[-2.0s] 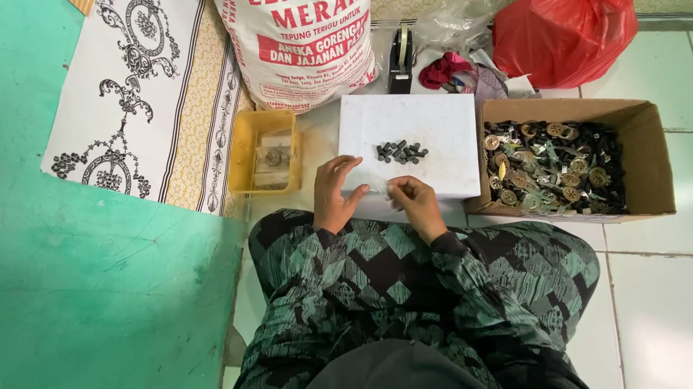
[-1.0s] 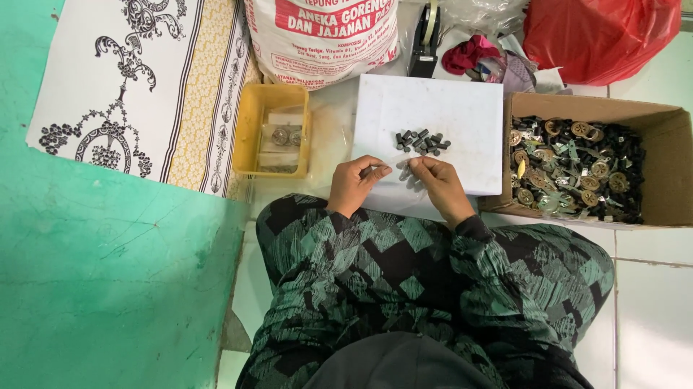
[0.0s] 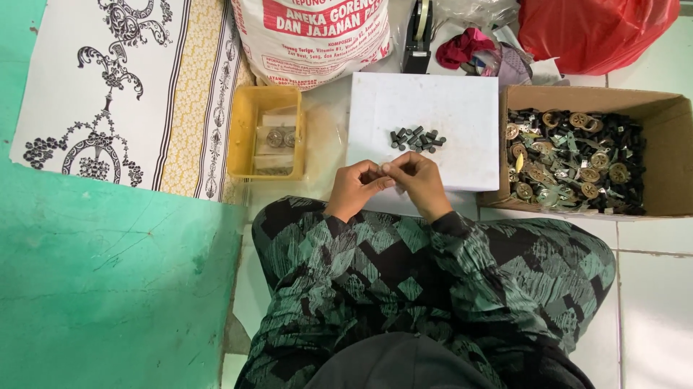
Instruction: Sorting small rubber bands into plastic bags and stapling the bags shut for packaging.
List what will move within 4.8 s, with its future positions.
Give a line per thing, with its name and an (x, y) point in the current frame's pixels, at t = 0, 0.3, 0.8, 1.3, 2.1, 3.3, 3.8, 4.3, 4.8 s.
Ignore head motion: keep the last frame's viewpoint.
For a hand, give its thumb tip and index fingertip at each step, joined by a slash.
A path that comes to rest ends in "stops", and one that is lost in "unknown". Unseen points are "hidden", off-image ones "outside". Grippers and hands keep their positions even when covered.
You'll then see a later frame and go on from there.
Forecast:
clear plastic bag: (387, 176) (381, 163) (379, 156) (375, 157) (365, 167) (384, 166) (388, 161) stops
left hand: (391, 178)/(383, 180) (385, 173)/(376, 172) (375, 164)/(373, 163) (364, 157)/(362, 158) (356, 152)/(359, 156) (382, 167)/(378, 166) (373, 158)/(370, 155) stops
right hand: (382, 167)/(390, 170) (376, 158)/(381, 165) (385, 146)/(385, 152) (385, 158)/(377, 155) (367, 173)/(374, 162) (393, 174)/(385, 159) (441, 143)/(436, 127) (425, 152)/(421, 138) (429, 146)/(427, 137)

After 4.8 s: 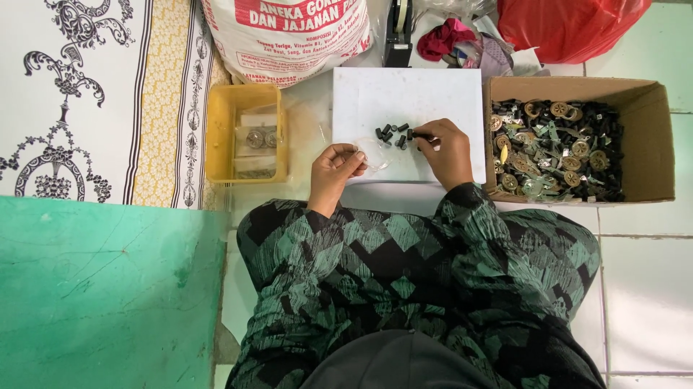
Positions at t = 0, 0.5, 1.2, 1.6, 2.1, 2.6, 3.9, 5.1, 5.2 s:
bunch of small black rubber bands: (424, 137) (433, 127) (431, 131) (440, 131) (426, 148) (436, 135) (435, 135) (427, 135) (425, 135)
right hand: (418, 141)/(416, 132) (446, 123)/(437, 113) (428, 132)/(426, 120) (454, 119)/(443, 117) (407, 167)/(412, 148) (426, 133)/(423, 129) (441, 125)/(439, 128) (427, 135)/(426, 130) (428, 134)/(427, 129)

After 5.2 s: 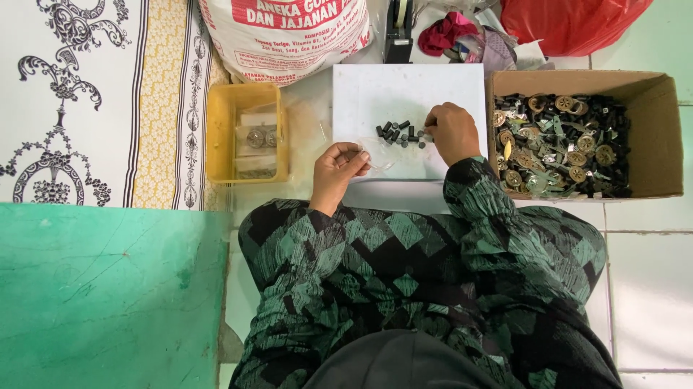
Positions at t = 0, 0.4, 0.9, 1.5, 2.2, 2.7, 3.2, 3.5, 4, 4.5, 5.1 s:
clear plastic bag: (378, 156) (378, 157) (374, 143) (361, 85) (374, 108) (388, 113) (373, 110) (371, 117) (383, 89) (386, 97) (357, 126)
bunch of small black rubber bands: (427, 131) (384, 149) (416, 118) (421, 124) (425, 129) (403, 107) (390, 135) (382, 153) (343, 141) (340, 140) (369, 153)
left hand: (365, 155)/(360, 149) (366, 153)/(362, 149) (353, 143)/(350, 139) (335, 74)/(334, 69) (349, 104)/(346, 100) (370, 110)/(365, 104) (362, 108)/(357, 102) (322, 130)/(323, 115) (328, 137)/(339, 127) (323, 136)/(334, 124) (322, 99)/(313, 82)
right hand: (430, 130)/(428, 125) (385, 156)/(383, 152) (417, 120)/(408, 112) (411, 102)/(407, 96) (430, 132)/(428, 125) (405, 103)/(408, 97) (384, 125)/(386, 113) (392, 80)/(391, 72) (438, 60)/(431, 51) (444, 60)/(452, 49) (368, 120)/(366, 118)

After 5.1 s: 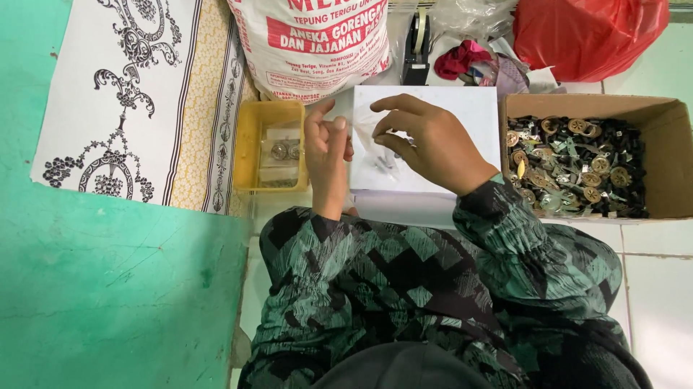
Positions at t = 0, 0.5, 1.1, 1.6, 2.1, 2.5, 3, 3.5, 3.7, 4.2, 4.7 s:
clear plastic bag: (374, 140) (383, 145) (392, 137) (402, 141) (402, 142) (400, 143) (390, 148) (393, 138) (394, 140) (398, 141) (401, 142)
bunch of small black rubber bands: hidden hidden hidden (431, 150) (433, 161) (454, 109) (396, 148) hidden hidden hidden hidden
left hand: (342, 116)/(334, 102) (379, 120)/(367, 106) (377, 118)/(373, 114) (389, 121)/(385, 117) (394, 118)/(391, 113) (393, 115)/(392, 111) (387, 114)/(388, 115) (384, 111)/(384, 107) (386, 112)/(385, 107) stops
right hand: (384, 135)/(382, 133) (392, 150)/(396, 150) (425, 122)/(429, 111) (431, 157)/(430, 147) (438, 167)/(433, 159) (448, 116)/(445, 100) (411, 126)/(404, 110) (433, 134)/(429, 123) (428, 156)/(420, 148) (424, 160)/(418, 152) (428, 161)/(424, 147)

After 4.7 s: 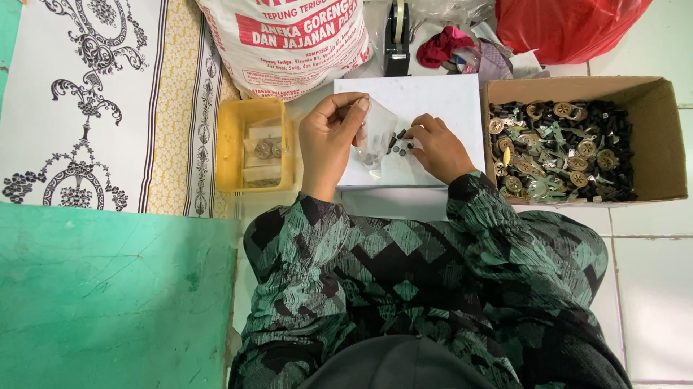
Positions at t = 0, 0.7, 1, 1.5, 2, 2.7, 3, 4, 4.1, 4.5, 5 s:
clear plastic bag: (378, 134) (378, 135) (378, 136) (380, 135) (379, 135) (365, 127) (366, 136) (378, 136) (377, 136) (379, 135) (366, 146)
bunch of small black rubber bands: (409, 140) (417, 149) (415, 145) (415, 146) (410, 99) hidden hidden hidden hidden hidden hidden
small black rubber band: hidden hidden hidden hidden hidden (394, 153) (394, 153) (406, 150) (407, 151) (399, 106) hidden
left hand: (366, 103)/(366, 99) (367, 103)/(368, 99) (369, 104)/(370, 99) (369, 104)/(371, 100) (369, 104)/(371, 101) (353, 99)/(355, 95) (352, 101)/(354, 96) (364, 102)/(366, 99) (364, 101)/(366, 98) (368, 102)/(369, 97) (360, 101)/(362, 97)
right hand: (414, 151)/(410, 137) (417, 153)/(416, 144) (416, 153)/(412, 135) (420, 155)/(414, 142) (405, 115)/(409, 85) (426, 92)/(422, 84) (411, 125)/(402, 115) (407, 154)/(409, 148) (406, 154)/(406, 149) (397, 103)/(407, 93) (366, 130)/(373, 124)

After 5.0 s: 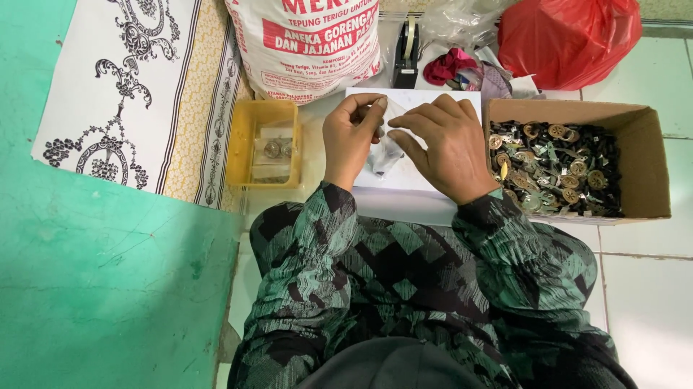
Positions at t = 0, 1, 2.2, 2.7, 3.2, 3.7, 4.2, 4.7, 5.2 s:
clear plastic bag: (387, 146) (404, 121) (380, 145) (390, 135) (397, 133) stops
small black rubber band: hidden hidden hidden hidden hidden (409, 157) (429, 99) hidden hidden
left hand: (383, 105)/(384, 102) (373, 173)/(376, 164) (375, 100)/(358, 86) (373, 118)/(372, 93) (384, 116)/(382, 97) (387, 118)/(386, 100) (385, 119)/(384, 101) (376, 119)/(377, 100) (379, 116)/(379, 94)
right hand: (391, 129)/(397, 124) (447, 93)/(449, 85) (390, 123)/(387, 124) (416, 111)/(414, 107) (410, 156)/(407, 147) (411, 154)/(409, 149) (425, 100)/(429, 87) (405, 117)/(403, 114) (420, 143)/(419, 135)

